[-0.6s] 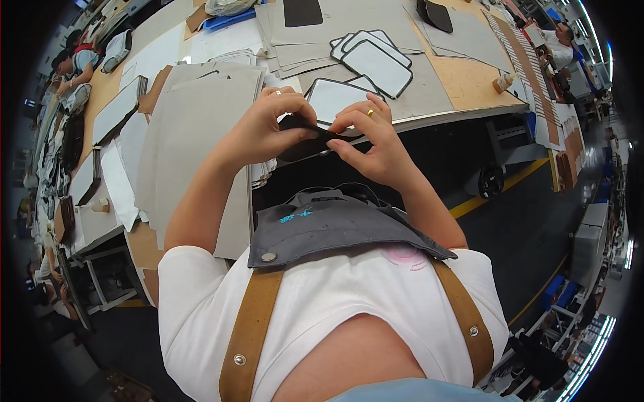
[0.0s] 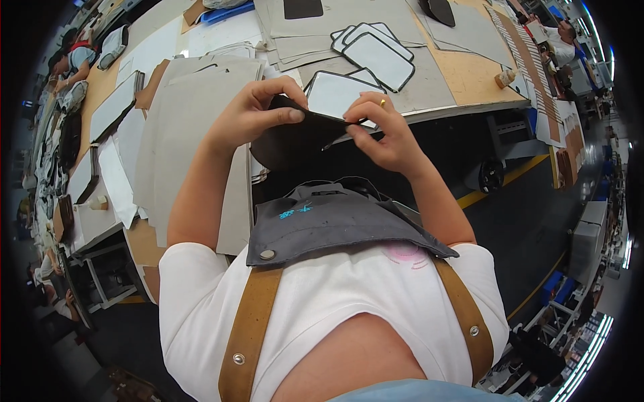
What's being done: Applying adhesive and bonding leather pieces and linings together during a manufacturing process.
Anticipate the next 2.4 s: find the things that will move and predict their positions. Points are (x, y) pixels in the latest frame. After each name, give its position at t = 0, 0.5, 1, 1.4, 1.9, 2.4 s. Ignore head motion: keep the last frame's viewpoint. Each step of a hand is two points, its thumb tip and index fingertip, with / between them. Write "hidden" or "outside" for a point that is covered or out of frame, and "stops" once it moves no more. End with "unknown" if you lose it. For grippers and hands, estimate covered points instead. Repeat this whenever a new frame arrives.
black leather piece: (300, 136) (322, 139) (382, 127) (466, 66) (424, 85) (453, 25)
left hand: (304, 123)/(304, 116) (328, 129)/(328, 119) (406, 120)/(406, 116) (468, 76)/(473, 71) (418, 101)/(408, 92) (439, 108)/(434, 96)
right hand: (348, 134)/(349, 128) (349, 129)/(350, 124) (417, 127)/(421, 123) (479, 87)/(480, 81) (445, 97)/(444, 93) (459, 37)/(460, 33)

